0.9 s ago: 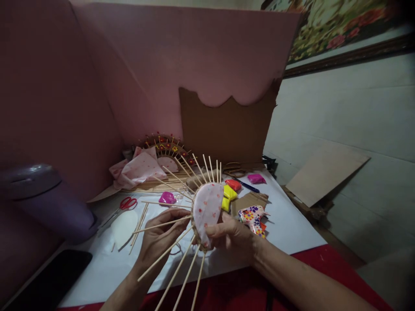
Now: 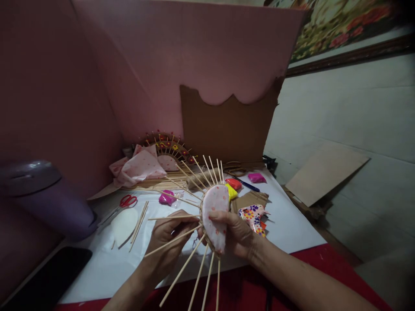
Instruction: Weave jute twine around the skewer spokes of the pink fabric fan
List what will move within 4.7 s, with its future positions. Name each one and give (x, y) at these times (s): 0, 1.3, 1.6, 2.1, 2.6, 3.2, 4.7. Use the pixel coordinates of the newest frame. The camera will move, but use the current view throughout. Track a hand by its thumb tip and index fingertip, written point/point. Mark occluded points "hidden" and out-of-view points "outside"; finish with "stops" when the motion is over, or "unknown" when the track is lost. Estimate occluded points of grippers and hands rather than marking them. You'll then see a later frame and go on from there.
pink fabric fan with skewer spokes: (215, 217) (217, 211) (216, 210) (216, 205) (215, 206) (218, 206) (212, 230)
jute twine strand: (196, 221) (173, 207) (176, 208) (185, 214) (183, 214) (182, 212) (190, 219)
left hand: (195, 227)/(200, 224) (163, 200)/(159, 215) (162, 209)/(162, 205) (176, 219)/(176, 234) (170, 216)/(174, 199) (170, 212)/(172, 212) (191, 217)/(187, 222)
right hand: (211, 215)/(202, 220) (212, 210)/(206, 214) (211, 209)/(206, 212) (209, 207)/(203, 210) (209, 210)/(204, 212) (212, 210)/(207, 212) (214, 234)/(199, 234)

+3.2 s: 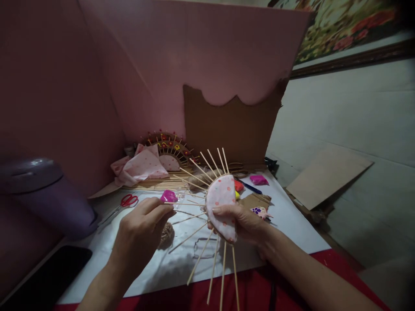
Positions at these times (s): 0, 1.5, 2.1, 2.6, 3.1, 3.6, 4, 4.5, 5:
pink fabric fan with skewer spokes: (220, 207) (216, 232) (217, 228) (216, 224) (219, 220) (218, 219) (215, 221) (218, 221) (218, 232)
jute twine strand: (184, 213) (193, 220) (194, 224) (193, 223) (186, 213) (175, 210) (172, 220) (172, 209) (193, 221)
left hand: (173, 213)/(175, 213) (194, 218)/(189, 223) (197, 221)/(192, 229) (197, 220)/(193, 228) (182, 209)/(179, 216) (159, 202)/(156, 215) (155, 213)/(151, 208) (155, 200)/(152, 196) (195, 219)/(194, 222)
right hand: (215, 212)/(210, 213) (218, 237)/(201, 236) (215, 235)/(201, 231) (214, 235)/(200, 226) (218, 231)/(203, 223) (218, 232)/(204, 224) (216, 234)/(203, 223) (219, 235)/(205, 226) (223, 250)/(202, 235)

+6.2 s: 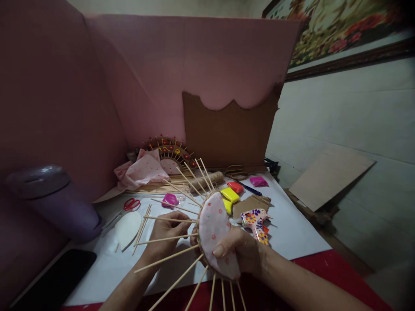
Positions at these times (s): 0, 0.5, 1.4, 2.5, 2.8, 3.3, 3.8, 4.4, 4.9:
pink fabric fan with skewer spokes: (216, 236) (214, 238) (212, 239) (215, 242) (214, 239) (217, 240) (217, 249) (216, 252) (216, 261)
jute twine strand: (191, 223) (172, 215) (164, 220) (193, 222) (192, 221) (193, 225) (194, 226) (193, 226) (175, 219)
left hand: (194, 221)/(193, 226) (161, 202)/(151, 220) (149, 209)/(153, 203) (197, 221)/(195, 226) (197, 221)/(194, 227) (211, 234)/(212, 236) (202, 229)/(198, 233) (198, 226)/(194, 230) (163, 203)/(156, 214)
right hand: (218, 255)/(201, 244) (218, 258)/(202, 248) (217, 262)/(204, 250) (221, 267)/(199, 244) (217, 259)/(197, 232) (217, 236)/(201, 228) (214, 233)/(199, 240) (213, 239)/(199, 244) (210, 253)/(194, 252)

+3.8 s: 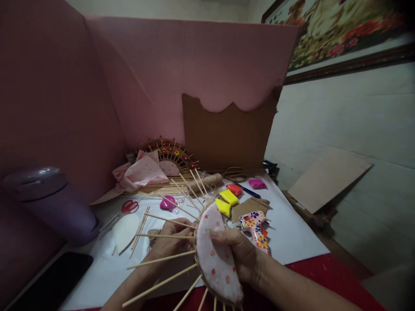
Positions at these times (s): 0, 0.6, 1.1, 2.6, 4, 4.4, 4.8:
pink fabric fan with skewer spokes: (215, 253) (214, 255) (214, 265) (217, 256) (221, 252) (225, 255) (226, 257)
jute twine strand: (193, 229) (192, 229) (174, 222) (167, 217) hidden (191, 204) (200, 208)
left hand: (201, 232)/(196, 236) (197, 229)/(193, 233) (162, 206)/(154, 217) (150, 209)/(151, 207) unknown
right hand: (213, 236)/(197, 243) (211, 243)/(197, 247) (208, 257)/(192, 256) (210, 246)/(199, 242) (217, 253)/(201, 243) (223, 256)/(206, 247) (225, 255)/(204, 246)

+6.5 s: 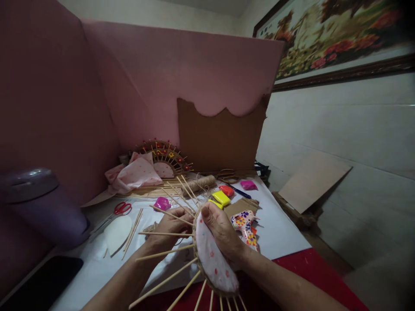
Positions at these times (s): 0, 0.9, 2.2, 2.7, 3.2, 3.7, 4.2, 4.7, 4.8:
pink fabric fan with skewer spokes: (213, 251) (231, 240) (220, 210) (225, 209) (224, 209) (228, 197) (232, 190) stops
jute twine strand: (194, 216) (198, 218) (193, 213) (193, 215) (193, 216) (193, 210) (187, 200) (184, 198) (183, 197)
left hand: (197, 215)/(191, 223) (201, 215)/(192, 230) (190, 217)/(191, 212) (195, 215)/(194, 219) (196, 215)/(195, 219) (194, 211)/(192, 220) (177, 202)/(177, 202) (173, 199)/(169, 207) (173, 198)/(168, 206)
right hand: (205, 208)/(203, 218) (209, 211)/(204, 237) (208, 212)/(202, 206) (210, 214)/(206, 200) (210, 210)/(205, 203) (218, 197)/(215, 191) (225, 193)/(223, 182) stops

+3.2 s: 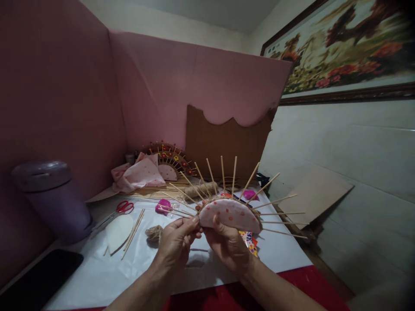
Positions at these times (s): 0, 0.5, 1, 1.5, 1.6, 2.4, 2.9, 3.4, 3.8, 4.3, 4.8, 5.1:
pink fabric fan with skewer spokes: (229, 216) (233, 205) (237, 198) (239, 197) (239, 196) (239, 196) (238, 196) (234, 198) (229, 204) (228, 206) stops
jute twine strand: (198, 220) (199, 214) (192, 203) (190, 201) (189, 200) (189, 200) (209, 229) (201, 218) (200, 221) (200, 220) (200, 217) (199, 217)
left hand: (202, 220)/(199, 223) (199, 215)/(197, 224) (183, 205)/(182, 205) (180, 201)/(175, 208) (179, 200)/(174, 208) (176, 198)/(171, 208) (209, 234)/(199, 243) (198, 224)/(198, 221) (204, 220)/(205, 215) (202, 219)/(202, 221) stops
right hand: (215, 216)/(210, 208) (223, 204)/(221, 197) (230, 200)/(228, 189) (231, 199)/(229, 188) (231, 198)/(229, 188) (232, 198)/(229, 188) (231, 197)/(227, 187) (228, 198)/(218, 197) (224, 203)/(213, 207) (222, 204)/(209, 207) (223, 203)/(211, 203) (223, 204)/(209, 204)

